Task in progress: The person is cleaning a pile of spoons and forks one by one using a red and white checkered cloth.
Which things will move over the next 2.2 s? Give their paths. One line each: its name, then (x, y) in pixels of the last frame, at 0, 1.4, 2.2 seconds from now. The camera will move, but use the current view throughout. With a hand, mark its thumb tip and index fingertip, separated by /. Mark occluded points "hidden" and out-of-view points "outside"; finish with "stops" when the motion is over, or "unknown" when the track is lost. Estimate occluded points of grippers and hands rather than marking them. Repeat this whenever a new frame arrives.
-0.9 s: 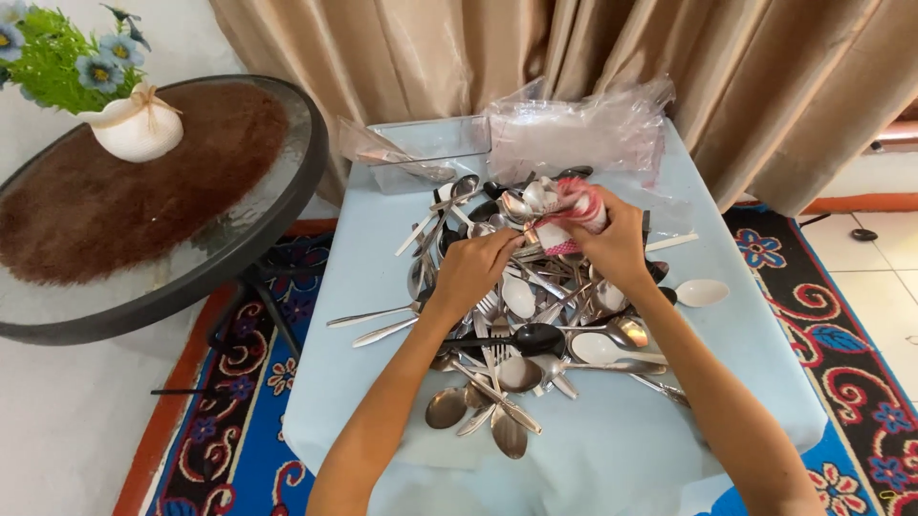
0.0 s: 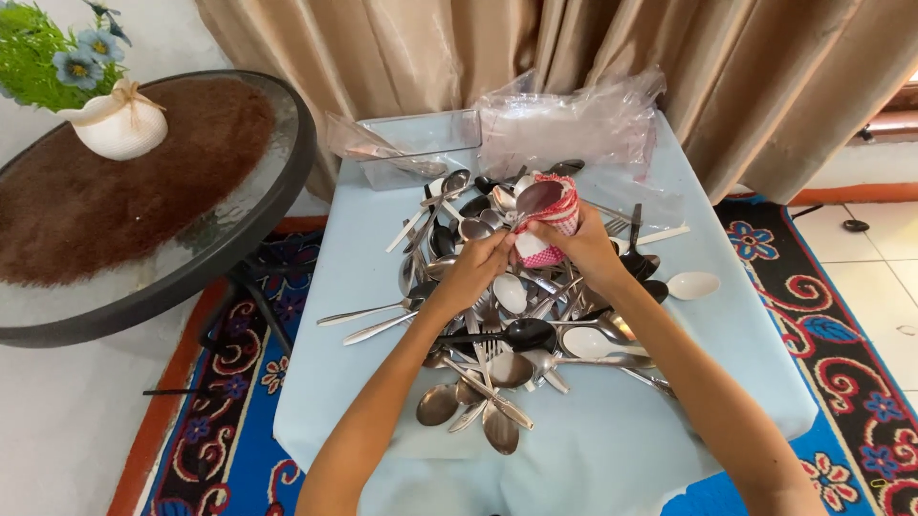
red and white checkered cloth: (549, 224) (572, 206) (563, 218)
right hand: (519, 230)/(529, 204) (553, 211)/(562, 192) (536, 215)/(545, 196)

